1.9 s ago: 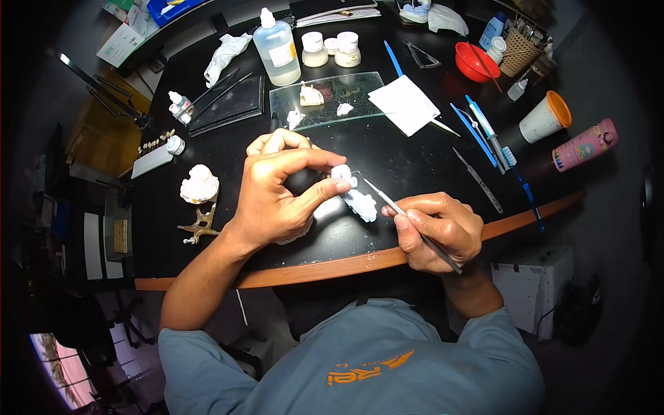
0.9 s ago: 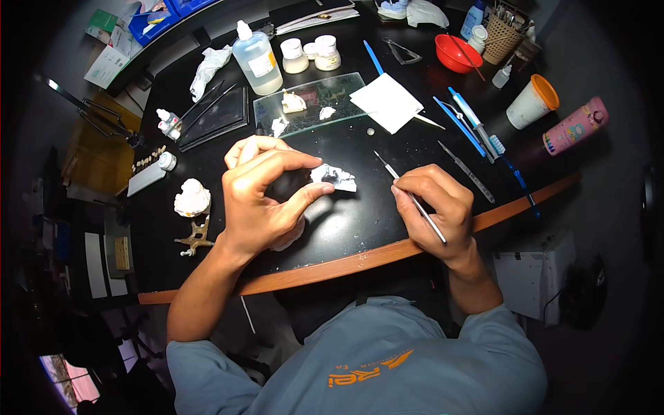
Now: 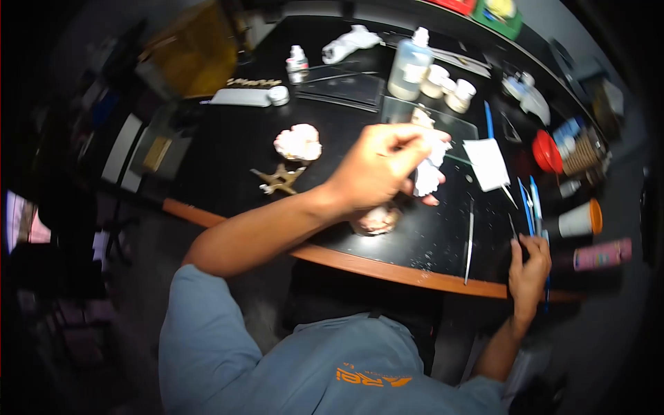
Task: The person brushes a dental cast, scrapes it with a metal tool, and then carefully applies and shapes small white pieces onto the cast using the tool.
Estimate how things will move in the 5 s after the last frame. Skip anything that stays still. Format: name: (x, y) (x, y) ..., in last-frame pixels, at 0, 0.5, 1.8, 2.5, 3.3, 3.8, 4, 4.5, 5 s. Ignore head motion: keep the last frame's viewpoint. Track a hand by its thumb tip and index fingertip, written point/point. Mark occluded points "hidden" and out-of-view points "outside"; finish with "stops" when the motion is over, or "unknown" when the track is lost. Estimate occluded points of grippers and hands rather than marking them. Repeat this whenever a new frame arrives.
white dental cast: (428, 164) (423, 168) (417, 171) (421, 166) (421, 164) (421, 163) (421, 161) (420, 159) (426, 149)
flat metal scalpel: (515, 232) (533, 223) (438, 175) (438, 175) (439, 173) (437, 171) (437, 171) (435, 169) (439, 165)
left hand: (435, 144)/(447, 142) (429, 143)/(443, 155) (427, 180)/(436, 160) (425, 175)/(433, 157) (425, 173)/(435, 148) (423, 171)/(433, 150) (422, 171)/(432, 149) (421, 169)/(432, 147) (428, 168)/(437, 142)
right hand: (518, 243)/(522, 236) (530, 229)/(530, 232) (443, 188)/(449, 168) (441, 187)/(445, 172) (442, 185)/(445, 172) (439, 185)/(443, 173) (438, 184)/(441, 173) (437, 185)/(439, 171) (445, 182)/(446, 173)

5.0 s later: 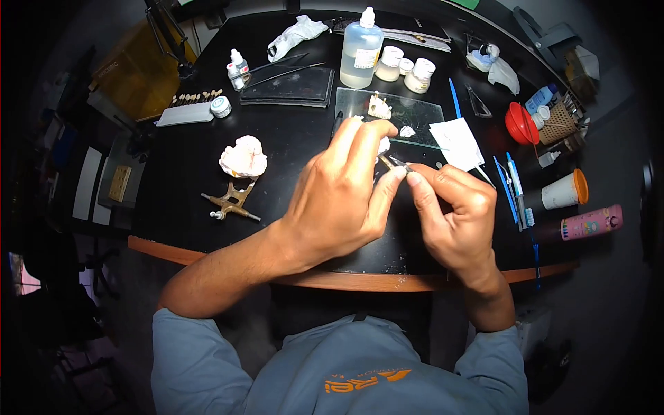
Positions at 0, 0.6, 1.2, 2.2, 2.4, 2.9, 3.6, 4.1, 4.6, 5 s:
white dental cast: (383, 146) (373, 171) (377, 168) (379, 165) (380, 165) (419, 184) (402, 176) (401, 182) (401, 184) (394, 193)
flat metal scalpel: (400, 164) (404, 177) (398, 173) (406, 170) (412, 168) (479, 171) (443, 189) (452, 217) (448, 218) (448, 225)
left hand: (388, 167)/(394, 136) (386, 187)/(398, 157) (387, 179)/(398, 154) (389, 179)/(397, 154) (390, 175)/(399, 148) (399, 188)/(427, 170) (405, 188)/(406, 144) (410, 208)/(427, 143) (410, 203)/(434, 149) (405, 219)/(434, 166)
right hand: (410, 180)/(411, 170) (413, 189)/(417, 172) (406, 189)/(408, 171) (412, 185)/(415, 170) (420, 184)/(420, 168) (443, 177)/(441, 178) (417, 197)/(422, 170) (428, 190)/(427, 163) (436, 192)/(428, 161) (434, 197)/(423, 168)

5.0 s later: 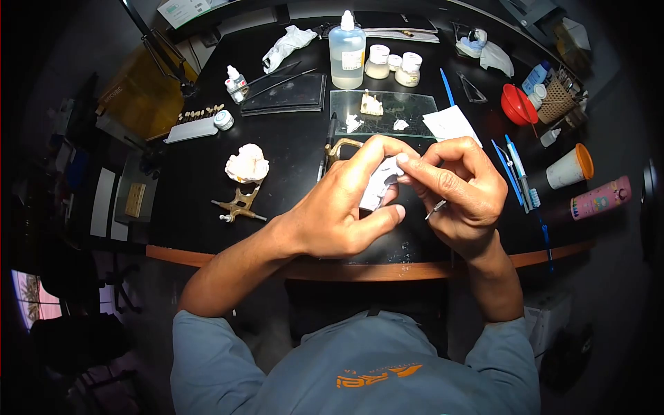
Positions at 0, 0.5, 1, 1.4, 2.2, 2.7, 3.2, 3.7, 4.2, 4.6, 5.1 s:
white dental cast: (381, 182) (378, 163) (370, 151) (373, 155) (376, 155) (378, 156) (375, 154) (374, 156) (373, 153) stops
flat metal scalpel: (437, 207) (442, 192) (387, 181) (386, 185) (389, 186) (389, 186) (389, 182) (387, 187) (387, 183) stops
left hand: (395, 205)/(417, 152) (394, 201)/(405, 137) (380, 191)/(382, 116) (380, 191)/(387, 115) (382, 195)/(388, 117) (380, 191)/(390, 115) (382, 193)/(385, 111) (384, 199)/(390, 119) (379, 193)/(384, 113) (379, 191)/(379, 113) (380, 195)/(373, 117)
right hand: (423, 182)/(402, 154) (421, 175)/(417, 142) (396, 184)/(399, 174) (396, 188)/(398, 183) (399, 188)/(402, 188) (399, 191)/(401, 191) (398, 188)/(400, 187) stops

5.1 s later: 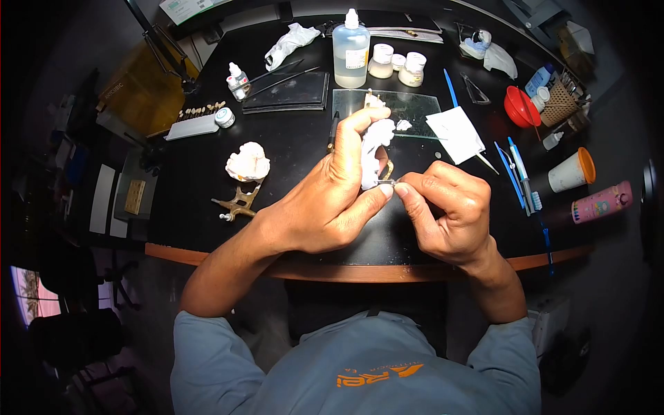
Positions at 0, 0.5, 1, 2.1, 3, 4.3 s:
white dental cast: (373, 151) (375, 152) hidden (417, 199) (401, 187) (404, 193)
flat metal scalpel: (389, 182) (390, 181) (428, 174) (509, 225) stops
blue toothbrush: (546, 231) (546, 231) (546, 231) (549, 229) (468, 245) (478, 239)
left hand: (383, 196)/(378, 117) (380, 193)/(381, 116) (385, 197)/(423, 149) (417, 230)/(435, 170) (407, 215)/(408, 157) (416, 218)/(408, 173)
right hand: (400, 187)/(403, 185) (400, 188)/(402, 188) (435, 179)/(442, 186) (543, 226)/(546, 221) (458, 238)/(454, 235) (459, 236)/(454, 234)

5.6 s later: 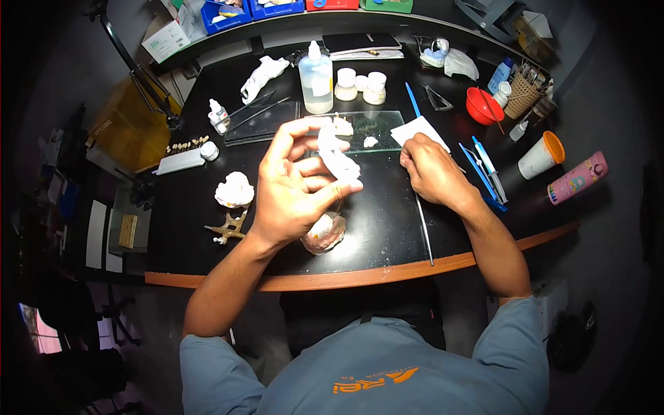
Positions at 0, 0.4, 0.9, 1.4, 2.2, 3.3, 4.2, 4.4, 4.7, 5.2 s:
white dental cast: (335, 155) (347, 163) (356, 172) (353, 171) (353, 195) (354, 178) (359, 182) (361, 183) (358, 176) (360, 176)
small white tooth piece: hidden (384, 178) (370, 185) (368, 184) hidden hidden (379, 191) stops
left hand: (355, 185)/(327, 122) (365, 194)/(345, 129) (371, 202)/(357, 141) (368, 200)/(350, 140) (377, 213)/(335, 177) (373, 207)/(344, 143) (377, 209)/(355, 150) (376, 209)/(357, 150) (377, 207)/(354, 142) (372, 211)/(356, 143)
right hand: (408, 159)/(410, 160) (388, 175)/(386, 175) (373, 186)/(374, 185) (371, 189)/(370, 188) (373, 215)/(374, 192) (383, 204)/(378, 184) (378, 199)/(377, 188) (380, 197)/(380, 190) stops

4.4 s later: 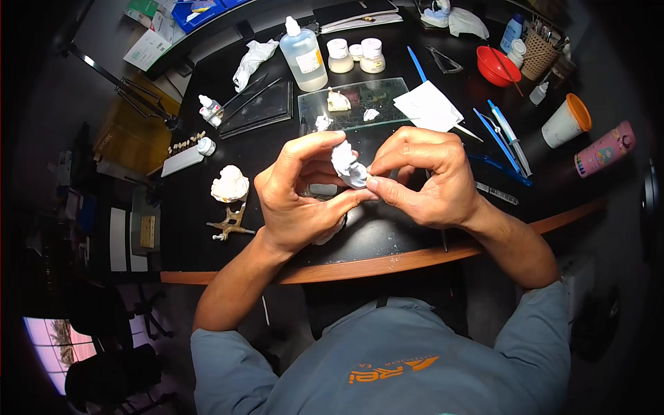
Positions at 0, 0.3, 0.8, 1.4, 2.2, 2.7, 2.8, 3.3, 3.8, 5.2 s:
white dental cast: (349, 166) (345, 159) (350, 158) (349, 158) (348, 170) (355, 172) (357, 170) (359, 173) (360, 175) (349, 175)
small white tooth piece: (368, 175) (370, 174) (369, 174) (368, 177) (373, 163) (370, 166) (371, 166) (369, 167) (370, 171) (404, 203)
left hand: (372, 194)/(339, 129) (371, 193)/(334, 120) (369, 196)/(341, 120) (368, 194)/(339, 121) (354, 183)/(343, 170) (345, 198)/(353, 186) (350, 200)/(354, 185) (353, 197)/(359, 188) (355, 199)/(360, 188) (366, 185)/(343, 176)
right hand: (374, 181)/(373, 173) (375, 178)/(376, 176) (375, 175)/(375, 171) (374, 181)/(373, 169) (377, 171)/(375, 166) (375, 172)/(375, 170) (378, 173)/(378, 171) (372, 174)/(376, 171) (372, 174)/(378, 171) (415, 202)/(421, 196)

